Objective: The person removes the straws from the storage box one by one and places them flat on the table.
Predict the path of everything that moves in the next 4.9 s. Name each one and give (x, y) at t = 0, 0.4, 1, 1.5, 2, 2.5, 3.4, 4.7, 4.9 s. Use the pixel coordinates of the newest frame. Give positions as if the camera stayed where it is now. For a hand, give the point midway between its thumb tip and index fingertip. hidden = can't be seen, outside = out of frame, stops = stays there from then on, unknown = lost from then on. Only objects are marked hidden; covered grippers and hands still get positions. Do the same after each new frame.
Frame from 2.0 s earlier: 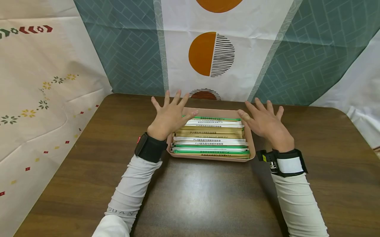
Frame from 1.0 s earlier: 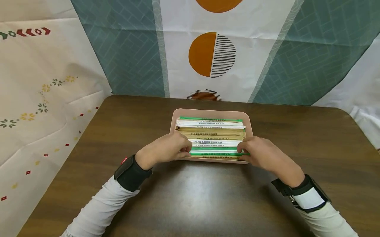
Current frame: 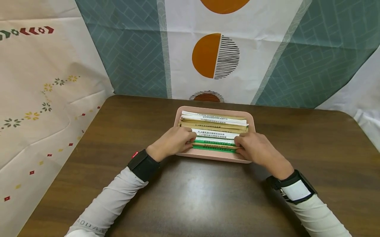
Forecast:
brown paper-wrapped straw: (214, 146) (215, 144) (216, 148) (218, 172) (213, 171) stops
left hand: (189, 145) (191, 142) (188, 148) (187, 169) (185, 167) (187, 170) (187, 140) (182, 140) (183, 141)
right hand: (237, 151) (237, 149) (243, 154) (244, 177) (235, 175) (238, 174) (243, 147) (245, 147) (247, 148)

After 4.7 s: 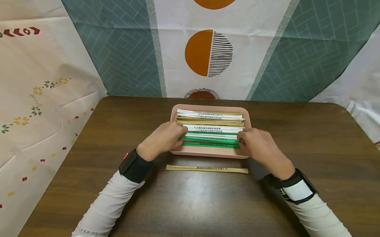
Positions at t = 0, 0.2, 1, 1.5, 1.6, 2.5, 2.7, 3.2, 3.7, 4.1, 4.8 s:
green paper-wrapped straw: (211, 139) (212, 139) (212, 142) (213, 161) (212, 165) (208, 173) stops
left hand: (178, 139) (179, 140) (179, 146) (180, 165) (179, 167) (178, 173) (179, 173) (179, 171) (180, 141) (181, 138) (179, 146)
right hand: (241, 144) (244, 144) (249, 149) (250, 164) (249, 168) (240, 176) (241, 177) (241, 175) (240, 161) (241, 146) (238, 148)

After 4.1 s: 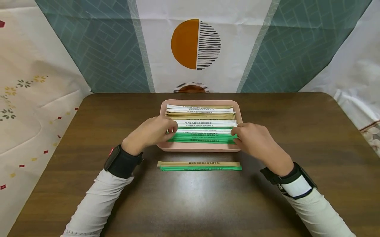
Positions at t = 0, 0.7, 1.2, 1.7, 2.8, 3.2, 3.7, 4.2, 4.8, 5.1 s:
green paper-wrapped straw: hidden (203, 138) (203, 137) (202, 138) (202, 173) stops
left hand: (171, 135) (170, 143) (170, 142) (166, 141) (169, 175) (170, 172) (168, 170) (173, 159) (172, 137) (171, 136)
right hand: (233, 140) (230, 143) (229, 142) (234, 142) (233, 173) (231, 173) (231, 172) (233, 161) (228, 137) (228, 138)

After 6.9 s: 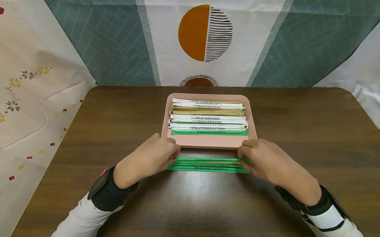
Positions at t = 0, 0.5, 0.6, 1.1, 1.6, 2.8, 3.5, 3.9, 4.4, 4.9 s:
green paper-wrapped straw: (208, 159) (207, 172) stops
green paper-wrapped straw: (210, 133) (210, 133) (210, 133) (210, 133) (210, 133) (208, 136) (208, 148) (207, 163) (206, 180) (207, 179)
left hand: (171, 162) (170, 175) (170, 175) (173, 172) (177, 140) (176, 137) (170, 150) (168, 162) (167, 181) (168, 177)
right hand: (241, 163) (238, 174) (237, 175) (235, 174) (239, 144) (235, 137) (242, 152) (243, 165) (237, 181) (235, 179)

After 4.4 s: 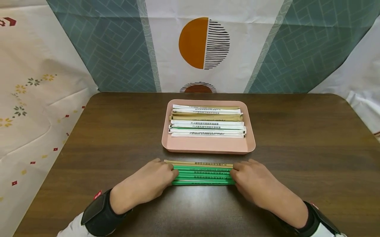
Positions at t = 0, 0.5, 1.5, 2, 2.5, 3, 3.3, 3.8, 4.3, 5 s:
white paper-wrapped straw: (208, 135) (208, 135) (208, 135) (207, 135) (208, 138) (207, 140) (209, 149) (208, 167) (209, 186) (209, 185)
left hand: (168, 184) (168, 180) (176, 135) (179, 134) (179, 137) (176, 140) (174, 150) (173, 168) (176, 186) (177, 184)
right hand: (236, 184) (234, 181) (236, 144) (234, 140) (235, 140) (237, 144) (240, 151) (240, 169) (240, 187) (239, 185)

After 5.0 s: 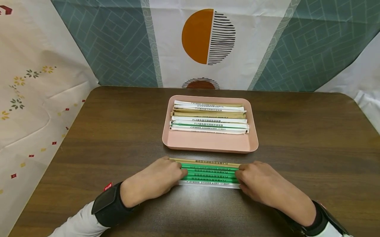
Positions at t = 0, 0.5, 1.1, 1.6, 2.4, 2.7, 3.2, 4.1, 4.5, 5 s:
white paper-wrapped straw: hidden (209, 132) (209, 133) (208, 136) (210, 156) (209, 181) (209, 188) stops
brown paper-wrapped straw: hidden hidden hidden hidden hidden hidden (210, 117) (210, 117) (210, 126) (211, 125)
left hand: (177, 182) (183, 153) (182, 134) (180, 135) (181, 155) (180, 179) (182, 189) (180, 126) (179, 129) (173, 131)
right hand: (240, 185) (240, 154) (232, 138) (234, 141) (243, 163) (243, 185) (239, 188) (237, 128) (238, 132) (243, 133)

